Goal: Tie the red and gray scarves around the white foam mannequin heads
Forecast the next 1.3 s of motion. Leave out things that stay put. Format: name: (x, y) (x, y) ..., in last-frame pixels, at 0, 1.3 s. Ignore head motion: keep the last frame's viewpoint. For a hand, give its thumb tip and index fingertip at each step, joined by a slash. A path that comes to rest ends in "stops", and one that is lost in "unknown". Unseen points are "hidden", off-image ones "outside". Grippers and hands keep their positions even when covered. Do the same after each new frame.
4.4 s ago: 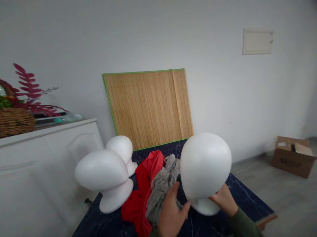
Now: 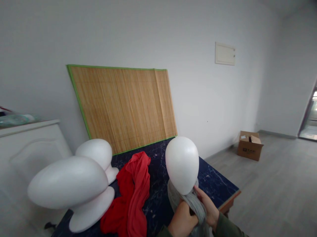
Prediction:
left hand: (200, 214)/(201, 199) (176, 202)/(176, 194)
right hand: (193, 186)/(183, 188) (197, 183)/(193, 182)

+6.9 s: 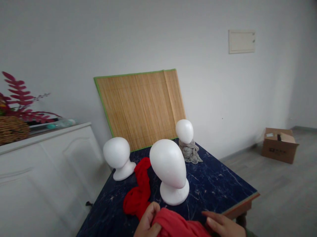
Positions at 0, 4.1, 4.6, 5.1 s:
coral red scarf: (177, 225) (171, 199) (172, 195) (170, 196)
right hand: (207, 218)/(200, 214) (173, 213)/(173, 211) (185, 202)/(180, 198) (186, 191)/(187, 179)

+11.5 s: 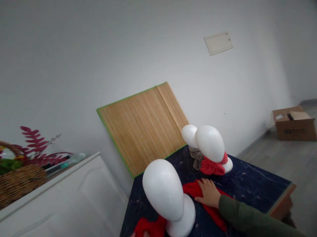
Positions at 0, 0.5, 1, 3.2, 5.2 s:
deep red scarf: (194, 191) (188, 235) (184, 235) (243, 203) (243, 203)
right hand: (196, 198)/(197, 181) (196, 226)/(193, 221) outside/(185, 232) unknown

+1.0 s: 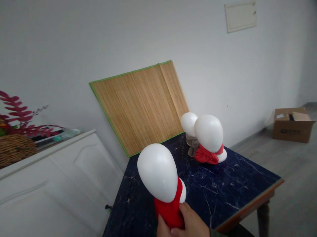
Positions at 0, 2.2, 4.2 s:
deep red scarf: (171, 209) (229, 189) (229, 189)
left hand: (176, 218)/(168, 204) (179, 183)/(182, 182) (177, 184)/(182, 184)

